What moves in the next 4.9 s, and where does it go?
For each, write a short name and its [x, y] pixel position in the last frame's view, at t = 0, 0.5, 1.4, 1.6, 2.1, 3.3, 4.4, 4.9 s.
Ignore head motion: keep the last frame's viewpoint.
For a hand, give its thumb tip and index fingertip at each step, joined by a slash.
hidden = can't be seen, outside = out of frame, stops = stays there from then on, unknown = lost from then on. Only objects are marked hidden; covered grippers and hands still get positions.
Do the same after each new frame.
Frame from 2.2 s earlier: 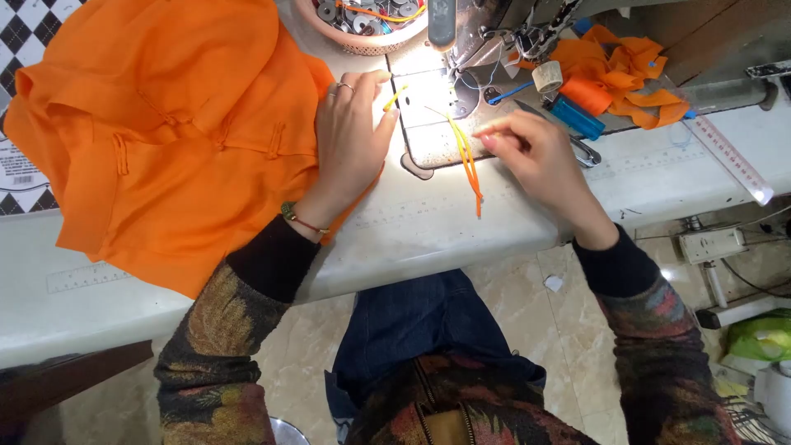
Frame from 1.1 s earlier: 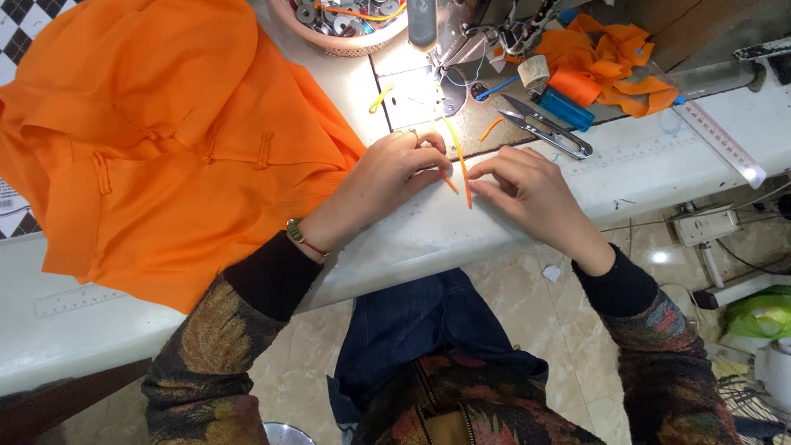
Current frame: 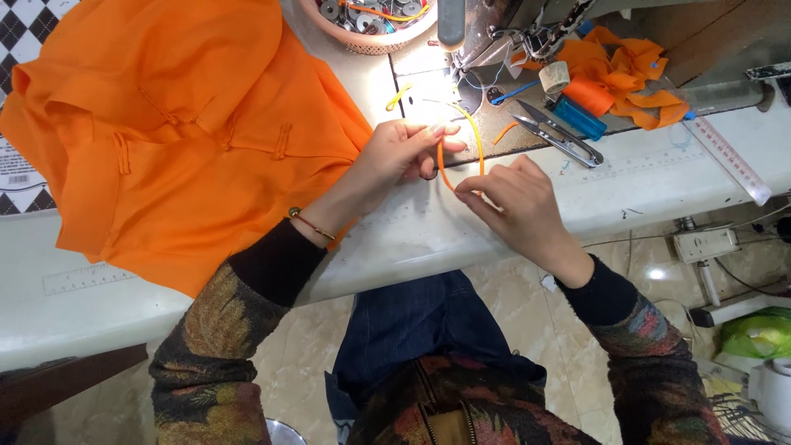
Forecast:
orange fabric cord: [441, 163] [440, 155] [463, 144] [466, 143] [467, 144] [465, 149] [455, 137] [456, 139]
left hand: [447, 126]/[462, 147] [450, 135]/[451, 124] [462, 147]/[470, 138] [461, 148]/[468, 141] [462, 152]/[469, 145] [460, 160]/[462, 153] [452, 138]/[459, 137] [454, 143]/[458, 144]
right hand: [462, 189]/[459, 185] [463, 166]/[460, 160] [469, 141]/[470, 133] [468, 148]/[475, 122] [472, 144]/[475, 137] [468, 147]/[466, 138] [460, 132]/[461, 132] [463, 134]/[461, 127]

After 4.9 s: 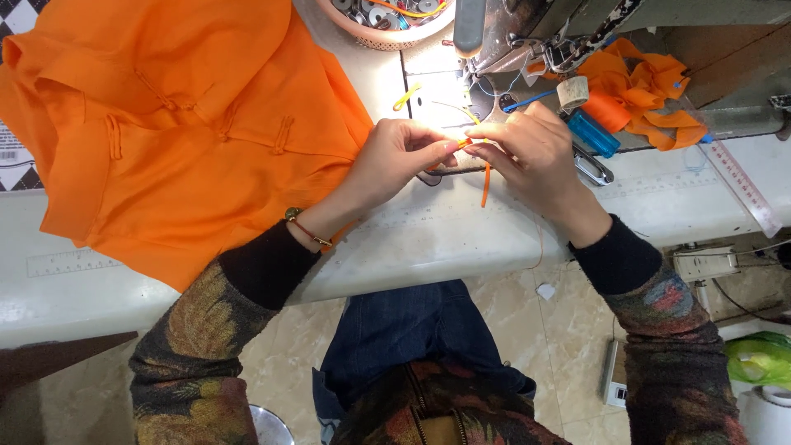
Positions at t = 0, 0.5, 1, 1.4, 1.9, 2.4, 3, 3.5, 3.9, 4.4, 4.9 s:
orange fabric cord: [462, 145] [460, 146] [463, 146] [434, 153] [400, 165] [438, 152] [462, 150] stops
left hand: [459, 150]/[464, 150] [458, 150]/[464, 148] [458, 152]/[463, 150] [430, 157]/[438, 156] [398, 173]/[403, 168] [441, 156]/[442, 155] [461, 160]/[464, 158] stops
right hand: [470, 140]/[468, 133] [468, 142]/[467, 139] [471, 141]/[467, 136] [441, 151]/[440, 147] [405, 163]/[407, 160] [471, 167]/[468, 165] [483, 162]/[485, 162] stops

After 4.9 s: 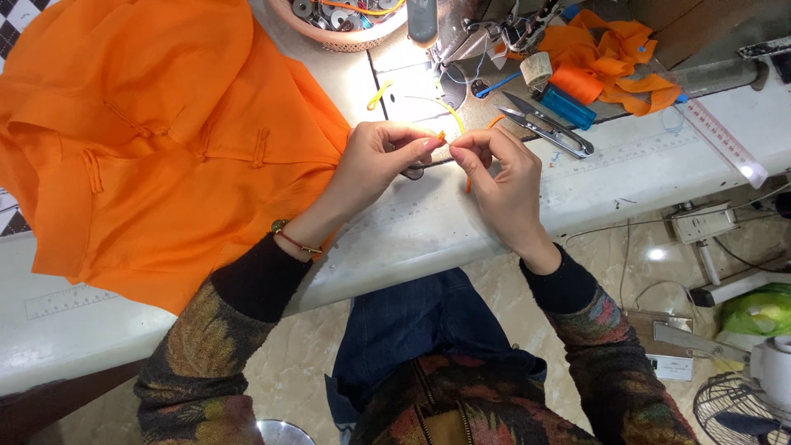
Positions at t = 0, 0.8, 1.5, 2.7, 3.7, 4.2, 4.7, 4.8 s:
hand sewing needle with orange thread: [446, 143] [447, 144] [445, 142] [448, 145] [543, 136] hidden hidden hidden
right hand: [452, 145]/[453, 147] [454, 145]/[454, 147] [451, 143]/[449, 144] [454, 144]/[461, 136] [607, 118]/[597, 120] unknown

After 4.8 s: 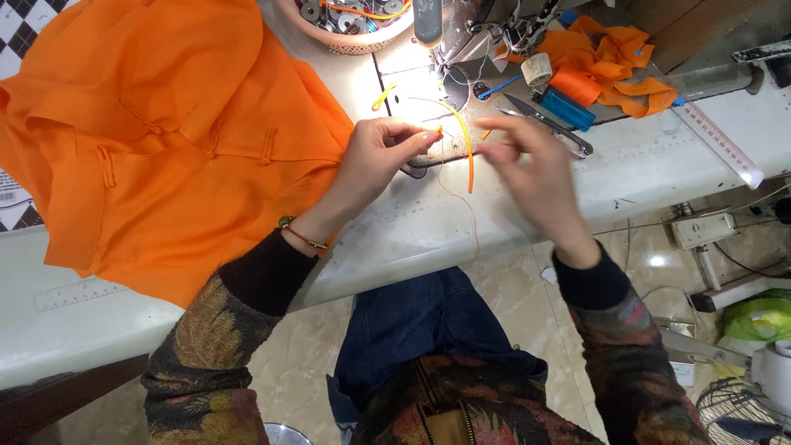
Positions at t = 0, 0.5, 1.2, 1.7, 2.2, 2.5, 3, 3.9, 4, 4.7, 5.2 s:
orange fabric cord: [438, 130] [437, 136] [429, 129] [434, 127] [438, 131] [438, 132] [439, 133] [441, 136] [443, 140] [437, 140] [438, 151]
hand sewing needle with orange thread: hidden [492, 160] [479, 163] [470, 165] [446, 142] [446, 141] [445, 142] [446, 143] [446, 142] [434, 132] [436, 143]
left hand: [441, 138]/[441, 140] [437, 143]/[439, 145] [432, 133]/[431, 147] [434, 133]/[436, 135] [438, 136]/[439, 136] [440, 140]/[442, 139] [442, 142]/[443, 141] [441, 144]/[443, 143] [440, 146]/[443, 145] [433, 144]/[434, 147] [446, 154]/[446, 155]
right hand: [483, 144]/[482, 125] [500, 163]/[501, 161] [764, 345]/[699, 283] [482, 170]/[474, 167] [451, 148]/[451, 143] [452, 149]/[452, 143] [448, 148]/[449, 144] [448, 150]/[459, 143] [445, 147]/[463, 139] [483, 145]/[487, 150] [436, 141]/[443, 148]

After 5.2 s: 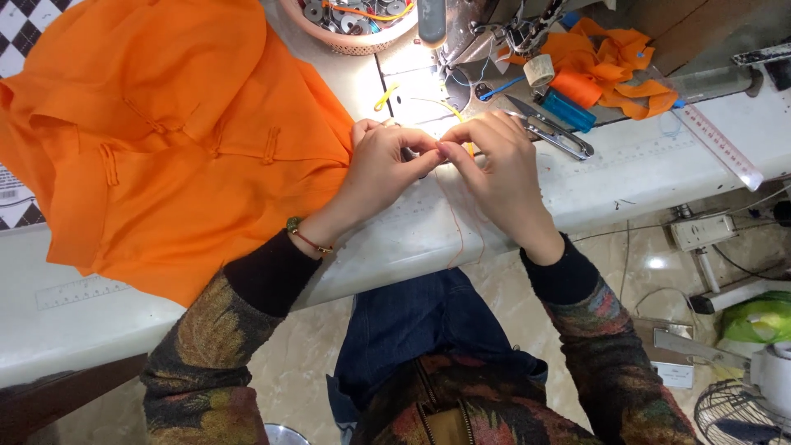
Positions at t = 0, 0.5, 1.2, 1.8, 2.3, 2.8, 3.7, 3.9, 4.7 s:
orange fabric cord: [440, 151] [428, 125] [432, 124] [420, 115] [417, 109] [427, 117] [431, 122] [440, 129] [434, 135]
hand sewing needle with orange thread: [439, 143] [433, 144] [426, 144] hidden hidden [418, 142] hidden hidden hidden
left hand: [449, 154]/[448, 155] [426, 127]/[422, 148] [430, 127]/[430, 138] [418, 115]/[412, 136] [411, 114]/[412, 123] [427, 120]/[429, 127] [433, 122]/[431, 136] [437, 132]/[440, 142] [448, 149]/[446, 120]
right hand: [439, 141]/[445, 148] [509, 150]/[507, 145] [429, 151]/[431, 149] [458, 418]/[453, 421] [461, 389]/[463, 398] [420, 148]/[419, 144] [455, 169]/[457, 135] [451, 138]/[451, 113] [456, 131]/[452, 131]

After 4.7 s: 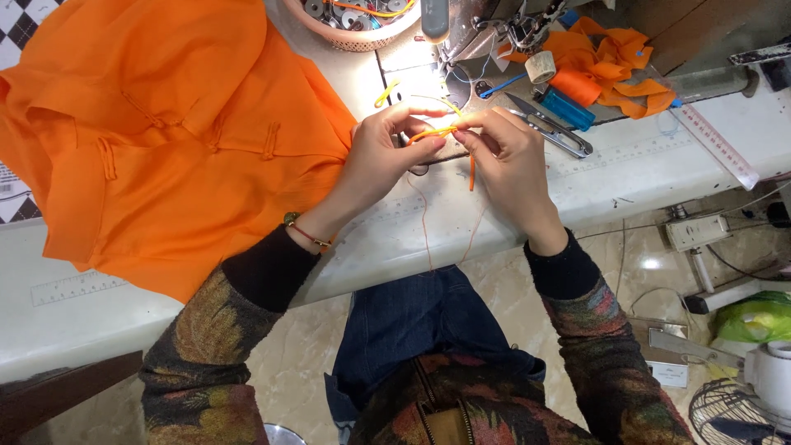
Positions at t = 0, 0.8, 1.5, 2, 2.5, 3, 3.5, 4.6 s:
left hand: [449, 147]/[447, 117] [446, 140]/[449, 131] [440, 141]/[448, 134] [440, 137]/[447, 130] [441, 137]/[449, 129] [443, 139]/[451, 134] stops
right hand: [457, 129]/[453, 129] [453, 132]/[449, 124] [463, 131]/[464, 115] [464, 140]/[460, 136] [462, 146]/[457, 137] [458, 143]/[456, 137] [454, 144]/[453, 138] [468, 121]/[460, 116]

